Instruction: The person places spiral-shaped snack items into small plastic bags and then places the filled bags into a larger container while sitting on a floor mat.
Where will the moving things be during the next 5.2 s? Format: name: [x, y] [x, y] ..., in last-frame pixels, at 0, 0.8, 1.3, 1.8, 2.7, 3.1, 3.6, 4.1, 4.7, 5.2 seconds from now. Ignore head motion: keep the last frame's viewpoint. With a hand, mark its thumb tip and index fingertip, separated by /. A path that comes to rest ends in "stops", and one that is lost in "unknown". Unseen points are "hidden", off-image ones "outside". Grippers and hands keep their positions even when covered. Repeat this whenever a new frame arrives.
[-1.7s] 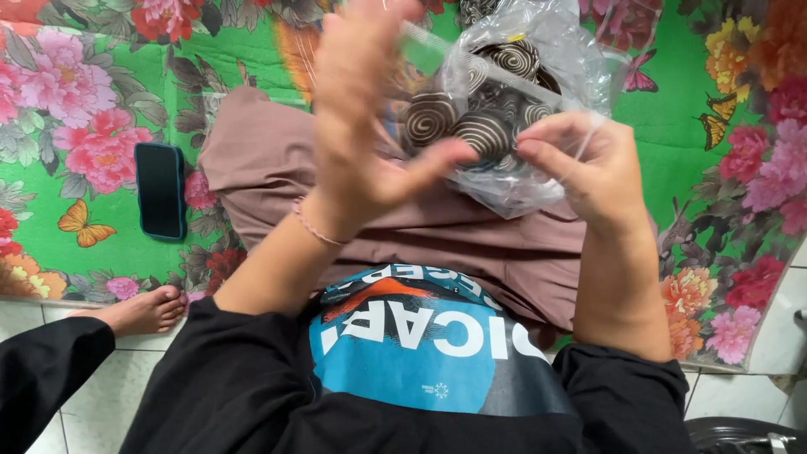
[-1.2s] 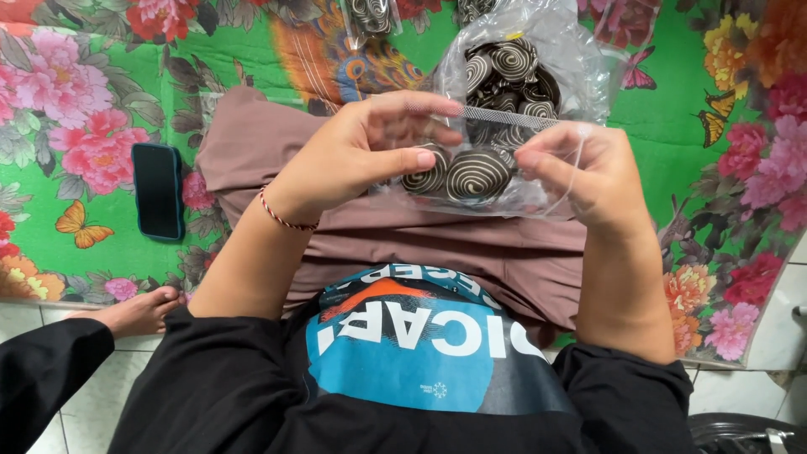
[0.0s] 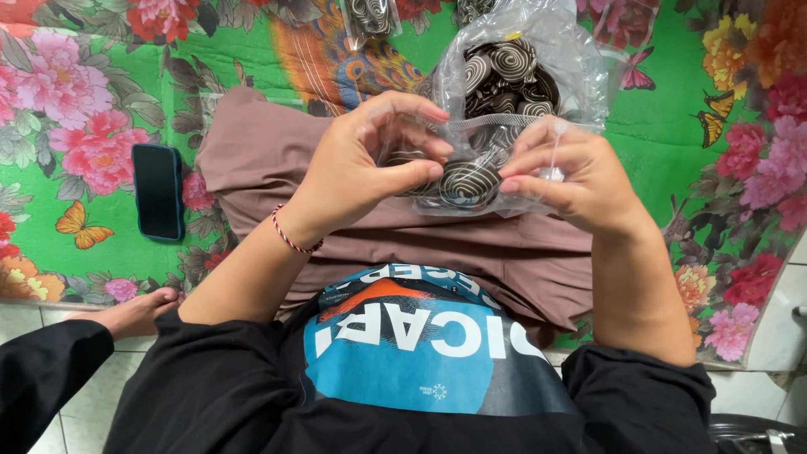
small clear plastic pouch: [479, 164] [479, 175] [481, 181] [474, 176] [454, 197] [455, 220] [458, 219] [427, 186] [415, 172] [378, 173]
dark spiral snack: hidden hidden hidden hidden hidden hidden hidden hidden [526, 99] [435, 189]
left hand: [444, 172]/[442, 121] [441, 178]/[432, 123] [438, 179]/[434, 129] [441, 178]/[436, 128] [469, 256]/[439, 124] [472, 289]/[464, 166] [480, 261]/[485, 186] [454, 219]/[438, 133] [452, 212]/[404, 109] [461, 220]/[424, 117]
right hand: [506, 187]/[503, 175] [534, 175]/[506, 163] [555, 262]/[509, 174] [510, 209]/[506, 172] [492, 236]/[471, 195] [451, 280]/[442, 231] [451, 282]/[458, 208] [484, 109]/[477, 89] [545, 98]/[564, 67] [455, 188]/[451, 182]

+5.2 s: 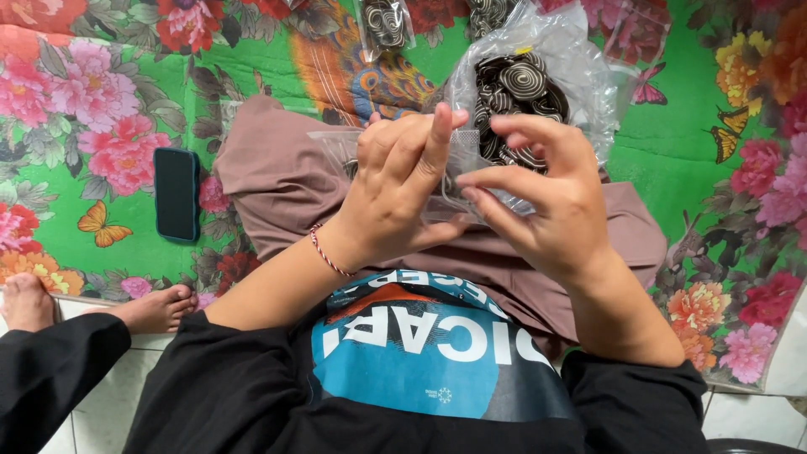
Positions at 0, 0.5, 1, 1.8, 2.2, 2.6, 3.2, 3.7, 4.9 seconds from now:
small clear plastic pouch: [397, 170] [417, 171] [405, 169] [408, 174] [398, 174] [405, 179] [407, 175] [410, 176] [419, 117]
dark spiral snack: hidden hidden hidden [455, 174] hidden hidden hidden hidden [430, 133]
left hand: [475, 218]/[443, 117] [471, 216]/[440, 114] [453, 201]/[399, 166] [466, 210]/[431, 171] [465, 216]/[439, 166] [461, 223]/[451, 174] [466, 216]/[451, 172] [463, 212]/[457, 174] [434, 131]/[402, 100]
right hand: [471, 186]/[467, 180] [544, 160]/[496, 154] [490, 131]/[486, 82] [469, 163]/[483, 156] [446, 165]/[457, 146] [455, 197]/[456, 202] [455, 198]/[456, 203] [460, 200]/[480, 216] [482, 171]/[466, 134]

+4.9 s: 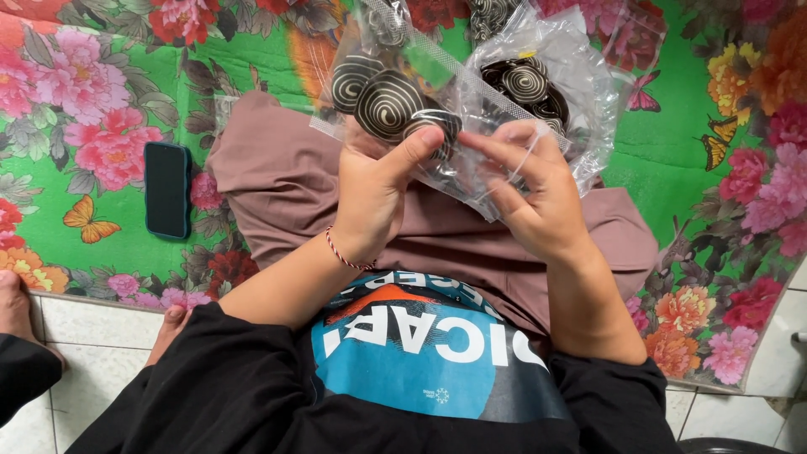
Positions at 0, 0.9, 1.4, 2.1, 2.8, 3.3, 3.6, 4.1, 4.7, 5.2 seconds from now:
small clear plastic pouch: [422, 116] [381, 89] [395, 94] [438, 130] [436, 126] [439, 123] [428, 130] [439, 132] [432, 138] [431, 138]
dark spiral snack: [432, 132] [376, 100] [388, 108] [436, 144] [439, 143] [446, 136] [443, 154] [454, 154] [430, 178] [426, 178]
dark spiral snack: hidden hidden [553, 132] [489, 134] [476, 134] [475, 122] [469, 135] [470, 132] [465, 145] [474, 169]
left hand: [437, 130]/[405, 99] [364, 90]/[347, 78] [374, 103]/[359, 91] [426, 144]/[404, 118] [422, 143]/[394, 112] [427, 151]/[409, 125] [410, 148]/[429, 139] [424, 146]/[429, 93] [444, 151]/[438, 111] [444, 148]/[440, 113]
right hand: [484, 172]/[470, 134] [524, 139]/[520, 113] [574, 125]/[591, 120] [497, 151]/[520, 163] [500, 171]/[514, 166] [504, 179]/[494, 156] [498, 186]/[493, 168] [494, 197]/[510, 159] [493, 184]/[473, 160] [499, 199]/[495, 189]

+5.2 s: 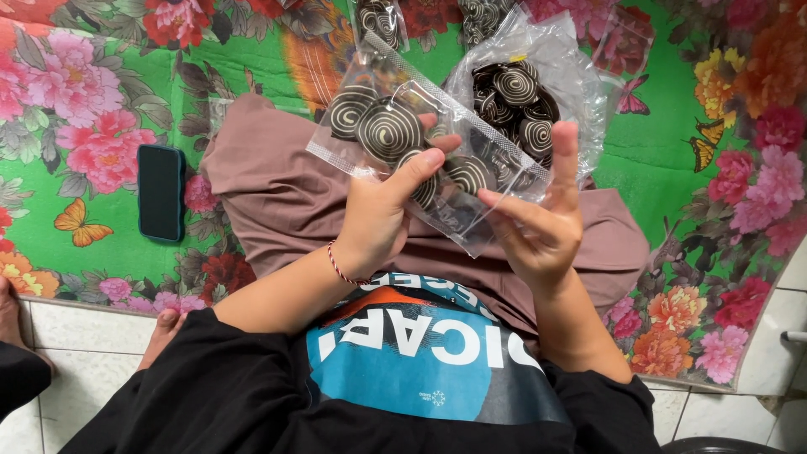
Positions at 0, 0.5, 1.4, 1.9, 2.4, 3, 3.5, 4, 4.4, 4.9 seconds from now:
small clear plastic pouch: [424, 145] [426, 151] [437, 158] [440, 160] [340, 103] [360, 118] [379, 129] [380, 132] [396, 134] [345, 105]
dark spiral snack: [420, 184] [428, 187] [438, 193] [440, 194] [332, 126] [349, 142] [385, 162] [387, 160] [398, 160] [333, 117]
dark spiral snack: [467, 175] [468, 168] [465, 158] [465, 154] [329, 74] [356, 92] [382, 116] [383, 115] [398, 117] [334, 77]
dark spiral snack: hidden hidden hidden hidden hidden hidden [499, 157] [528, 158] [448, 152] [366, 102]
left hand: [436, 155]/[433, 121] [450, 160]/[439, 127] [461, 185]/[448, 149] [465, 190]/[454, 156] [323, 89]/[339, 86] [342, 104]/[357, 108] [381, 132]/[378, 117] [373, 134]/[377, 118] [379, 134]/[385, 118] [324, 101]/[332, 93]
right hand: [491, 204]/[487, 195] [483, 193]/[495, 187] [479, 190]/[532, 152] [478, 182]/[517, 181] [553, 118]/[543, 106] [519, 103]/[519, 86] [511, 153]/[536, 164] [551, 151]/[562, 183] [499, 166]/[491, 148] [520, 133]/[515, 113]

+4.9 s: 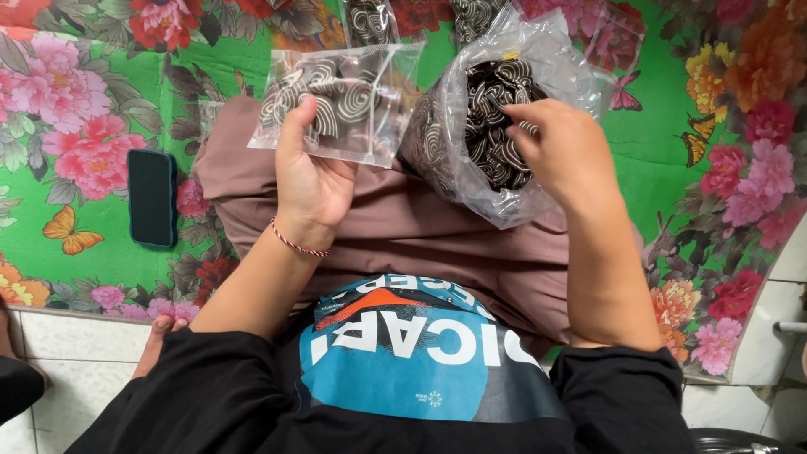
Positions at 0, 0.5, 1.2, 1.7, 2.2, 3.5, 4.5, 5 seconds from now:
small clear plastic pouch: [334, 103] [357, 121] [371, 127] [379, 120] [422, 121] [481, 103] [431, 135] [436, 133]
dark spiral snack: [323, 116] [345, 132] [371, 143] [377, 143] [420, 140] hidden hidden hidden
dark spiral snack: [323, 76] [345, 90] [362, 101] [368, 102] [414, 100] hidden hidden hidden
dark spiral snack: [356, 101] [383, 117] [405, 126] [419, 126] [466, 125] hidden hidden hidden
dark spiral snack: hidden hidden [481, 138] [461, 150] [496, 144] hidden hidden hidden
left hand: [313, 100]/[321, 92] [340, 115]/[359, 97] [357, 132]/[368, 129] [367, 131]/[382, 121] [418, 146]/[428, 129] [536, 168]/[518, 33] [473, 208]/[456, 72] [490, 200]/[469, 106]
right hand: [510, 129]/[505, 110] [487, 120]/[490, 112] [485, 147]/[497, 139] [474, 147]/[482, 153] [518, 138]/[507, 143] [570, 119]/[565, 104] [482, 130]/[486, 117] [536, 151]/[548, 134]

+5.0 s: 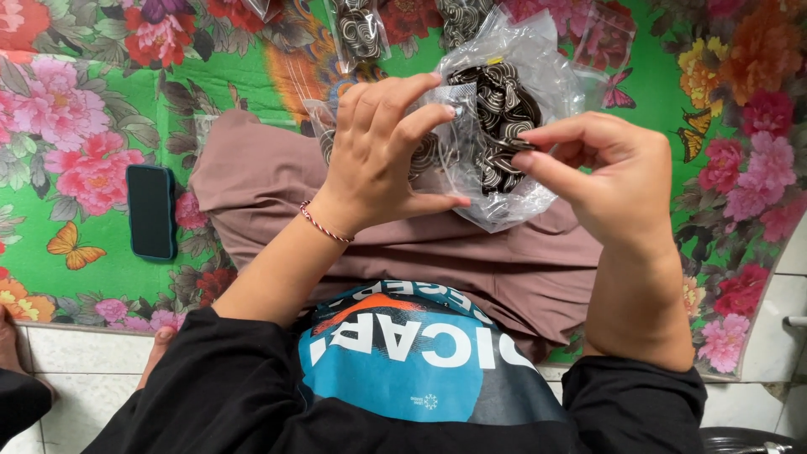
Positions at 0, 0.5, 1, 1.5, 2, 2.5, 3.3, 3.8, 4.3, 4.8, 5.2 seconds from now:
small clear plastic pouch: [416, 139] [424, 153] [419, 153] [411, 140] [420, 164] [357, 124] [375, 132] [395, 172] [403, 178] [423, 187] [434, 183]
dark spiral snack: [511, 149] [459, 150] [431, 153] hidden hidden hidden hidden hidden hidden hidden hidden
dark spiral snack: hidden hidden hidden hidden hidden hidden hidden [466, 136] [457, 171] stops
left hand: [473, 202]/[447, 111] [479, 204]/[452, 117] [480, 200]/[433, 118] [453, 201]/[363, 53] [442, 200]/[433, 132] [384, 156]/[346, 88] [361, 136]/[373, 86] [397, 183]/[426, 143] [396, 196]/[432, 156] [414, 203]/[448, 166] [422, 200]/[453, 164]
right hand: [517, 152]/[527, 136] [474, 154]/[477, 141] [470, 166]/[452, 153] [469, 158]/[456, 144] [465, 181]/[472, 173] [517, 107]/[507, 97] [473, 118]/[476, 108] [465, 142]/[484, 129] [480, 175]/[464, 158] [475, 173]/[480, 167] [505, 188]/[487, 157]

